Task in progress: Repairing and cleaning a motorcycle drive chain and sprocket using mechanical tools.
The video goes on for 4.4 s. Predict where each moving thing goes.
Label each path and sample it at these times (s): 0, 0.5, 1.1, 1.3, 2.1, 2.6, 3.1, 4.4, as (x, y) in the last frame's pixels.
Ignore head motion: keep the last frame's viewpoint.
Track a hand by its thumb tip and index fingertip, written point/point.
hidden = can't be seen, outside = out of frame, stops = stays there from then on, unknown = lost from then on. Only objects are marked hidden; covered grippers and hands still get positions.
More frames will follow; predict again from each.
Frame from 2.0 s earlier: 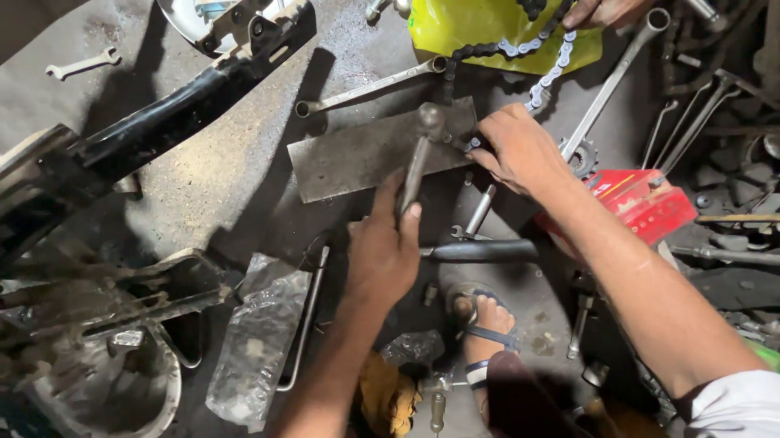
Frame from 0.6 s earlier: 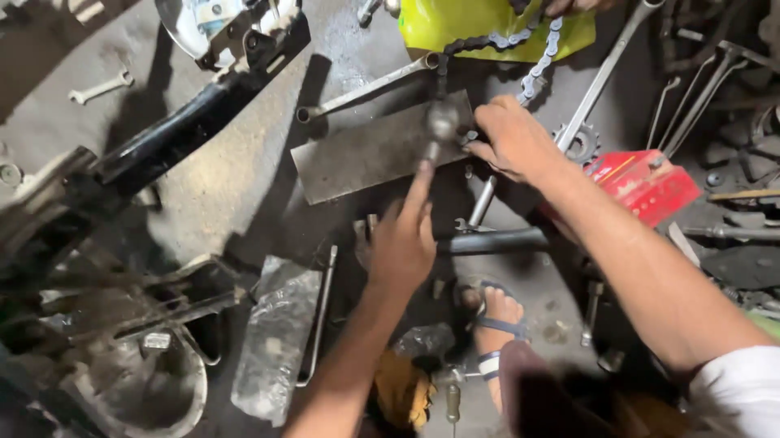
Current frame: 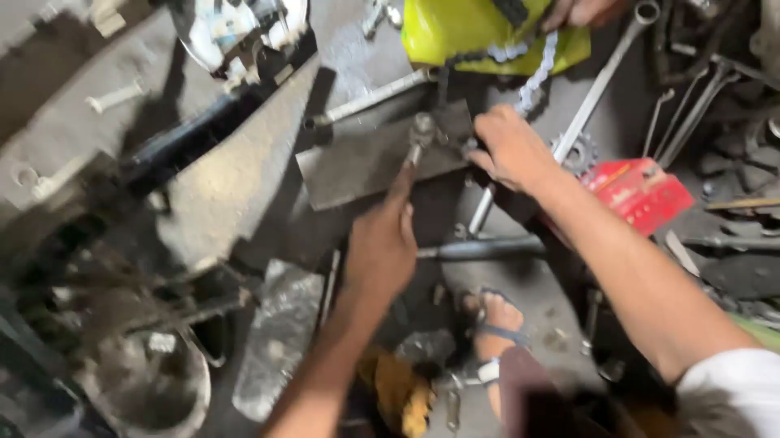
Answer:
ball-peen hammer with steel handle: (408, 170) (424, 148) (429, 164) (429, 150) (415, 131) (410, 168) (396, 141) (412, 172)
left hand: (411, 207)/(411, 157) (425, 201)/(422, 147) (425, 197)/(426, 151) (428, 199)/(425, 145) (417, 191)/(409, 136) (410, 187)/(403, 141) (398, 174)/(393, 128) (408, 202)/(411, 213)

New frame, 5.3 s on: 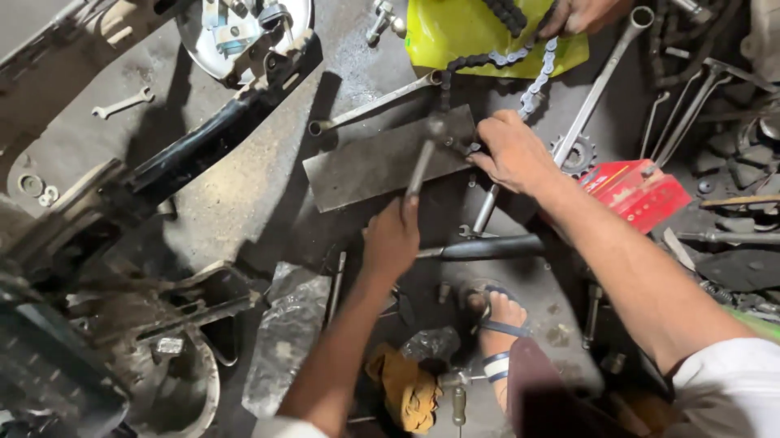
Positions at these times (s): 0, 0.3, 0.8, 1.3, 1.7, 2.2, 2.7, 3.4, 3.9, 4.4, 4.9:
ball-peen hammer with steel handle: (418, 173) (402, 153) (419, 175) (405, 163) (421, 166) (425, 155) (425, 154) (411, 148) (416, 155) (421, 171) (412, 157)
motorcycle drive chain: (507, 58) (507, 51) (507, 61) (508, 64) (508, 69) (508, 77) (510, 59) (507, 68) (507, 52) (507, 58) (501, 59)
left hand: (405, 196)/(404, 198) (404, 195)/(402, 201) (409, 194)/(404, 196) (403, 182)/(399, 195) (415, 189)/(408, 203) (421, 177)/(413, 193) (422, 199)/(413, 200) (411, 178)/(406, 196) (416, 197)/(409, 199) (412, 193)/(403, 201) (409, 190)/(399, 207)

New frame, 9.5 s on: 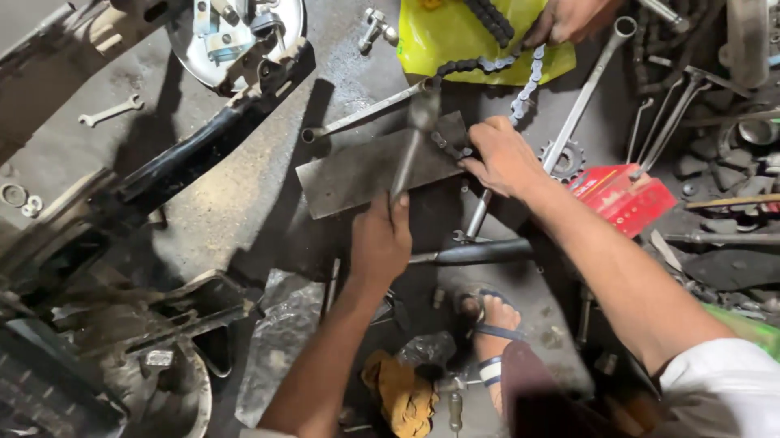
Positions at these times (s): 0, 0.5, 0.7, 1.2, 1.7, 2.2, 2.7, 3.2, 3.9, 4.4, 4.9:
ball-peen hammer with steel handle: (407, 163) (408, 163) (406, 146) (406, 158) (406, 165) (421, 182) (418, 179) (413, 164) (421, 172) (419, 176) (353, 269)
left hand: (403, 195)/(396, 207) (403, 186)/(394, 198) (403, 182)/(393, 197) (404, 190)/(394, 202) (401, 183)/(389, 188) (409, 211)/(405, 220) (410, 212)/(403, 220) (409, 203)/(400, 214) (410, 195)/(398, 205) (408, 199)/(394, 213) (351, 299)/(342, 299)

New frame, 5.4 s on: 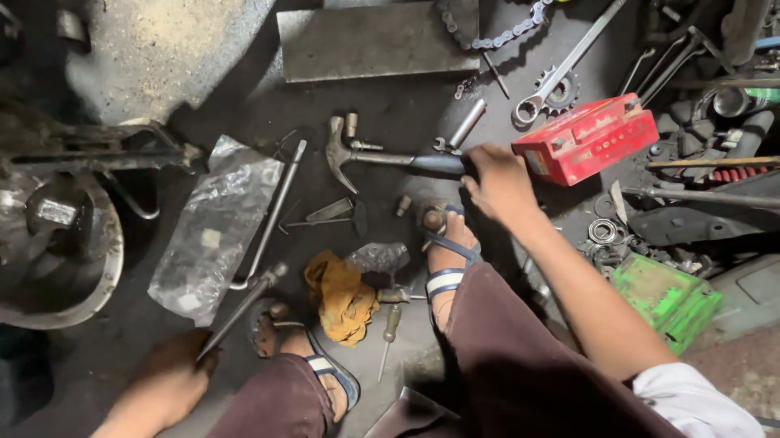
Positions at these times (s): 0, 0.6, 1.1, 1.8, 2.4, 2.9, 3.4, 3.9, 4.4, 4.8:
ball-peen hammer with steel handle: (234, 319) (269, 282) (291, 280) (324, 313) (268, 216) (331, 126) (455, 8) outside outside (366, 49)
steel socket extension bar: (529, 264) (529, 264) (529, 264) (577, 214) outside outside outside outside (487, 7) outside
claw hammer with black grip: (414, 161) (428, 174) stops
left hand: (214, 353)/(210, 342) (249, 335)/(262, 320) (299, 310)/(297, 332) (333, 301)/(342, 319) (268, 266)/(265, 252) (345, 176)/(336, 156) (440, 51)/(417, 71) (473, 8)/(440, 33) (435, 2)/(400, 19) (379, 81)/(370, 102)
right hand: (465, 178)/(468, 157) (497, 222)/(504, 209) (561, 252)/(569, 249) (560, 221)/(558, 206) outside (470, 2)/outside (469, 8)/outside (474, 6)/outside (483, 13)/outside outside

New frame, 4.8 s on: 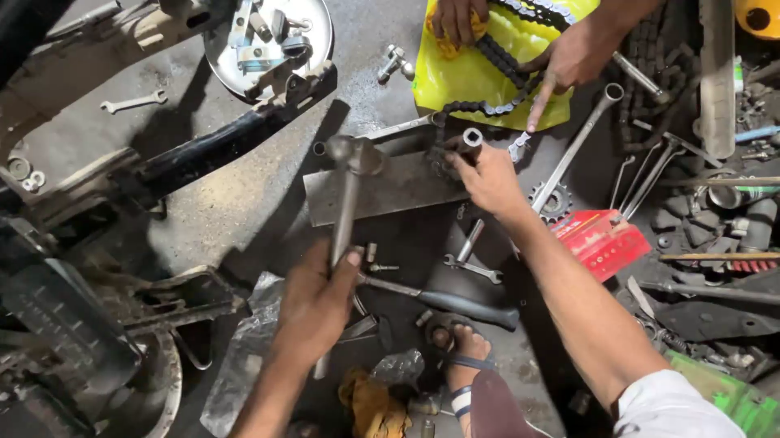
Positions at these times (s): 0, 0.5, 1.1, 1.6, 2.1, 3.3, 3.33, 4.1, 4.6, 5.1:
ball-peen hammer with steel handle: (345, 229) (346, 230) (427, 185) (271, 92) (357, 222) (422, 191) (424, 189) (415, 194) (338, 241) (354, 239)
steel socket extension bar: (467, 144) (457, 151) (451, 153) (449, 166) (483, 143) (449, 161) (449, 160) (447, 167) (473, 144) (462, 151)
left hand: (356, 253)/(352, 265) (354, 259)/(351, 272) (422, 212)/(403, 227) (374, 180)/(363, 160) (366, 249)/(364, 262) (417, 221)/(402, 219) (419, 218)/(403, 221) (420, 209)/(397, 214) (348, 262)/(344, 275) (360, 261)/(359, 270)
right hand: (452, 153)/(450, 144) (440, 161)/(441, 149) (441, 163)/(443, 152) (438, 171)/(444, 166) (463, 153)/(462, 145) (438, 167)/(435, 152) (438, 166)/(436, 152) (440, 169)/(439, 159) (456, 154)/(456, 144) (446, 160)/(449, 150)

